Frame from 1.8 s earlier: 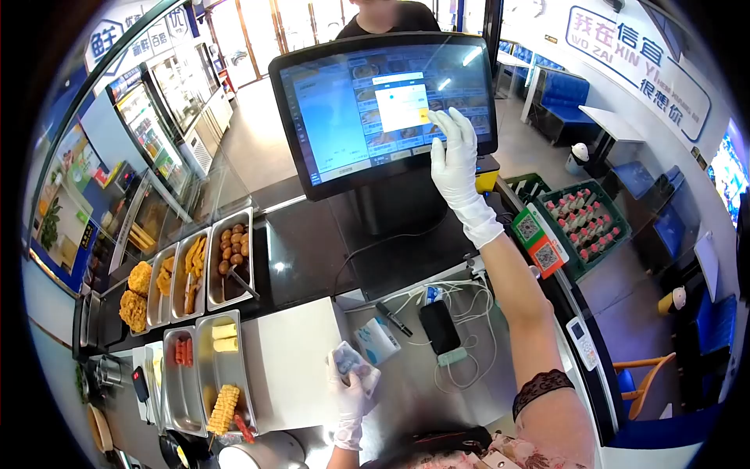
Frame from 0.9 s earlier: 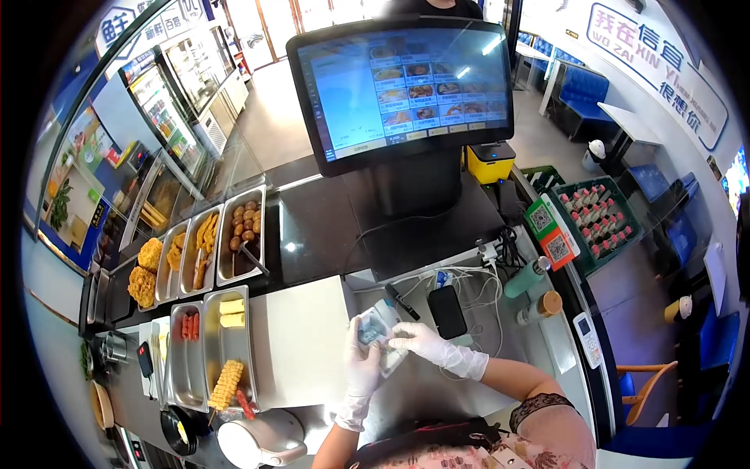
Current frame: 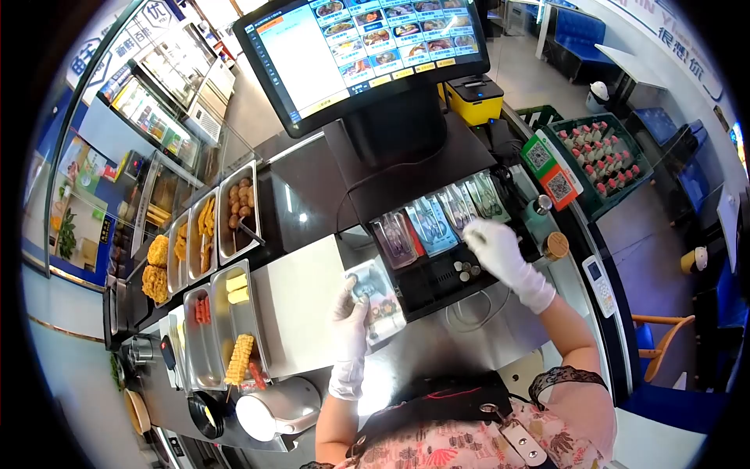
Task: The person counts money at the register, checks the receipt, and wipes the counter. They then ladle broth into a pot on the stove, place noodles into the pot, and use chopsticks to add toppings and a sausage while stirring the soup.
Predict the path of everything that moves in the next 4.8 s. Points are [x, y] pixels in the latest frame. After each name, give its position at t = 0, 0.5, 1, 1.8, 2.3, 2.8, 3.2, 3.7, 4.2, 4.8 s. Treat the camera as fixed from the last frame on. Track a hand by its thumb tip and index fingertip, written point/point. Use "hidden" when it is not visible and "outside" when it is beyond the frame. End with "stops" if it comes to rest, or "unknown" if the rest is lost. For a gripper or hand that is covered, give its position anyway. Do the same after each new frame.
banknotes: [376, 299] [420, 251] [461, 231] [449, 236] [399, 253] [434, 231] [428, 232] [435, 227] stops
left hand: [365, 300]/[355, 279] [414, 255]/[398, 226] [459, 233]/[446, 210] [435, 236]/[428, 224] [389, 257]/[385, 247] [427, 238]/[419, 225] [419, 231]/[413, 219] [417, 252]/[429, 236] [347, 271]/[349, 255] [358, 260]/[359, 245]
right hand: [468, 237]/[469, 238] [459, 220]/[469, 216] [459, 191]/[467, 192] [460, 199]/[465, 200] [439, 233]/[442, 230] [422, 201]/[426, 199] [430, 224]/[436, 222] [464, 227]/[474, 227] [482, 74]/[484, 69] [478, 68]/[478, 68]

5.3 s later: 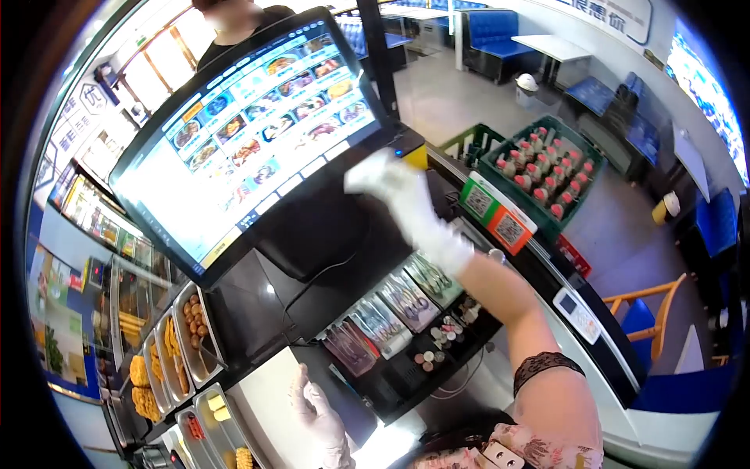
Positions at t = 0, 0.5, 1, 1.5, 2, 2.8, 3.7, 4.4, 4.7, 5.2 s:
green and orange QR code sign: [496, 215] [497, 218] [495, 215] [485, 208] [444, 147] [402, 102] [403, 101] hidden hidden hidden
white paper receipt: hidden [324, 413] [299, 446] [308, 444] [312, 455] [312, 446] [318, 445] [311, 435] [336, 397] [377, 390]
left hand: [319, 383]/[304, 370] [317, 415]/[317, 405] [295, 443]/[289, 433] [305, 441]/[299, 431] [310, 451]/[302, 441] [312, 446]/[301, 438] [317, 444]/[306, 436] [310, 438]/[300, 430] [336, 402]/[330, 385] [334, 392]/[341, 374]
right hand: [365, 184]/[359, 177] [522, 233]/[534, 219] [520, 238]/[528, 243] [510, 222]/[506, 219] [460, 165]/[461, 164] [397, 125]/[399, 126] [395, 123]/[395, 122] [414, 123]/[416, 113] [391, 356]/[379, 321] [401, 403]/[388, 380]

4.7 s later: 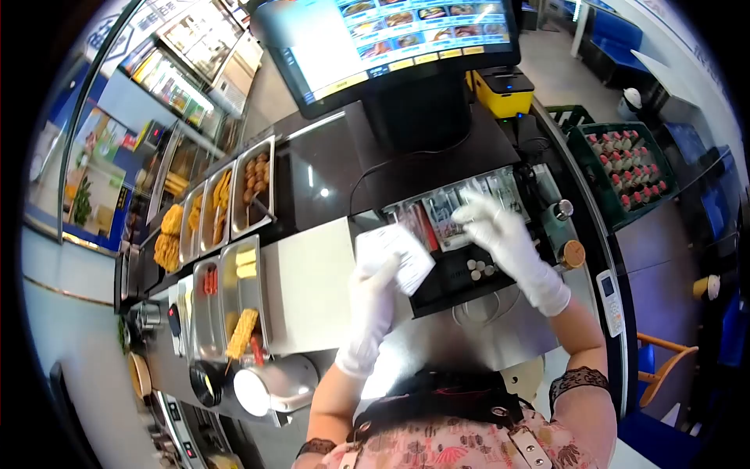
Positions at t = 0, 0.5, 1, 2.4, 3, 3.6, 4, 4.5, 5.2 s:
white paper receipt: [395, 256] [433, 265] [372, 309] [344, 307] [327, 338] [262, 460] outside [197, 453] [164, 390]
left hand: [395, 258]/[392, 243] [394, 250]/[405, 238] [358, 299]/[343, 274] [331, 308]/[321, 286] [319, 346]/[300, 332] [239, 466]/[229, 461] outside [189, 457]/[184, 455] [158, 390]/[154, 386]
right hand: [468, 228]/[467, 194] [450, 288]/[446, 262] [529, 220]/[531, 211] [451, 193]/[464, 146] [361, 372]/[347, 335] [288, 468]/[272, 453] outside [199, 452]/[192, 446] [166, 395]/[166, 392]

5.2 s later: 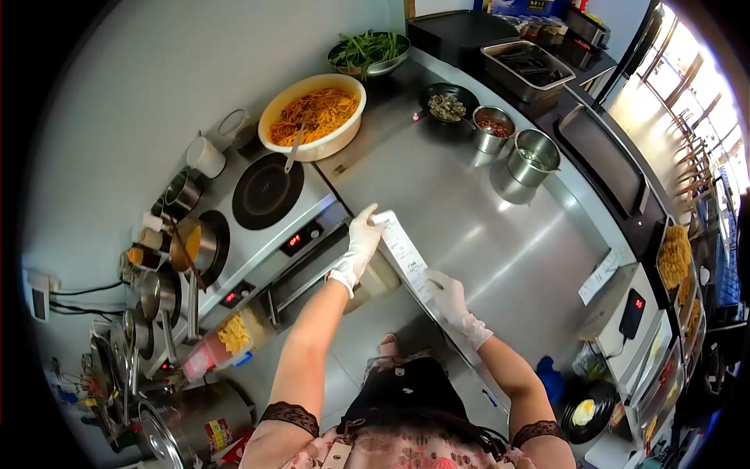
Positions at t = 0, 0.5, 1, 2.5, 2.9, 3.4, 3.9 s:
white paper receipt: [404, 252] [390, 189] [389, 193] [382, 185] stops
blue cloth: [550, 379] [550, 379] [550, 379] [550, 379] [546, 386] [468, 260] [420, 205]
left hand: [383, 226]/[375, 205] [393, 191]/[386, 175] [393, 195]/[384, 175] [393, 201]/[385, 181] [398, 212]/[390, 182] stops
right hand: [428, 286]/[426, 274] [407, 212]/[410, 207] [410, 116]/[416, 116] [485, 207]/[492, 201] [538, 353]/[559, 363] [457, 251]/[460, 245] [396, 220]/[396, 201]

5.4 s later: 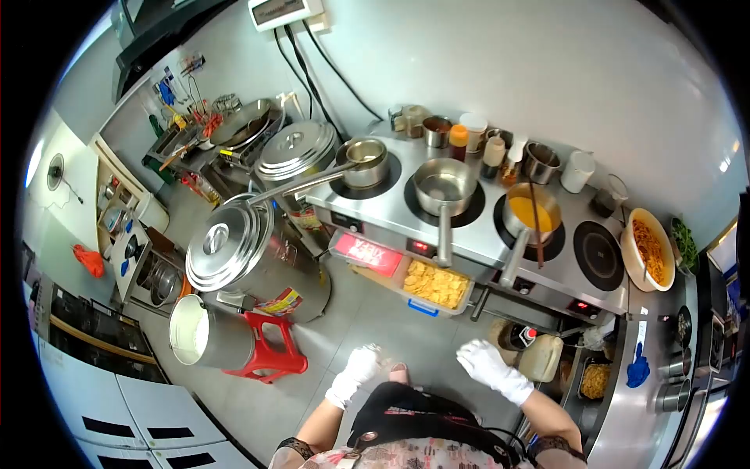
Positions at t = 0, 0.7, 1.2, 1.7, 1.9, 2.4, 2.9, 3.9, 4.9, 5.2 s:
long brown chopsticks: [536, 223] [534, 202] [439, 175] [443, 173] [460, 186] stops
long-handled steel ladle: [328, 174] [328, 174] [328, 174] [328, 174] [326, 181] [367, 157] [368, 156] [416, 167] [545, 163] [419, 125]
round steel stockpot lid: [295, 148] [295, 148] [295, 148] [295, 148] [295, 148] [291, 147] [274, 152] [265, 151] stops
steel saucepan of orange soup: [531, 213] [531, 213] [531, 213] [531, 213] [531, 213] [531, 213] [531, 213] [531, 213] [511, 172] [375, 156]
left hand: [391, 361]/[378, 353] [387, 266]/[386, 266] [424, 230]/[427, 239] [281, 169]/[268, 174] [286, 171]/[289, 189] [292, 142]/[287, 146] [270, 146]/[267, 150] [350, 168]/[356, 179] [453, 222]/[458, 223] [305, 211]/[313, 210]
right hand: [460, 362]/[461, 357] [535, 217]/[541, 212] [463, 184]/[463, 181] [410, 161]/[416, 153] [326, 184]/[314, 200] [337, 129]/[335, 143] [347, 128]/[345, 140] [416, 185]/[422, 186] [555, 246]/[554, 239] [420, 145]/[425, 150]

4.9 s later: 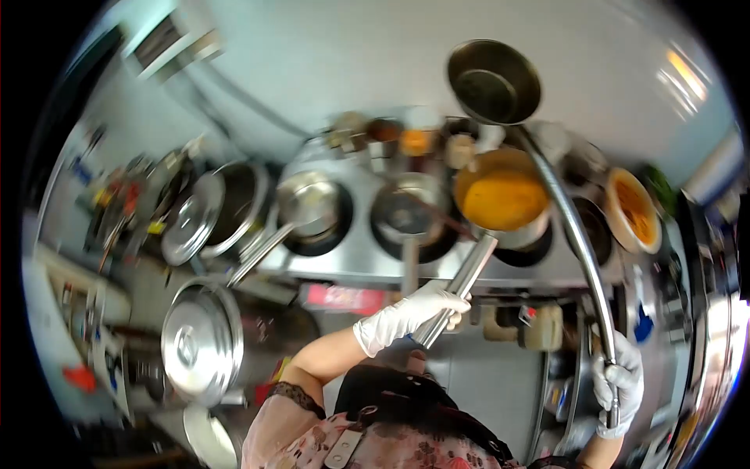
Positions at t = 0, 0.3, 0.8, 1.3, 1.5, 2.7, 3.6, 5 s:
long-handled steel ladle: [557, 193] [384, 164] [265, 197] [253, 220] [260, 214] [262, 216] [265, 193] [254, 197]
steel saucepan of orange soup: [502, 192] [330, 219] [159, 274] [151, 270] [154, 268] [159, 265] [178, 252] [207, 226]
left hand: [467, 305]/[470, 300] [283, 350]/[289, 338] [169, 347]/[173, 346] [160, 325]/[167, 327] [160, 319]/[167, 322] [164, 316]/[170, 317] [177, 315]/[181, 315] [198, 284]/[199, 286]
right hand: [612, 370]/[598, 329] [441, 285]/[429, 253] [233, 204]/[235, 204] [234, 217]/[240, 219] [241, 214]/[245, 215] [242, 215]/[245, 217] [232, 186]/[233, 192] [231, 242]/[234, 217]

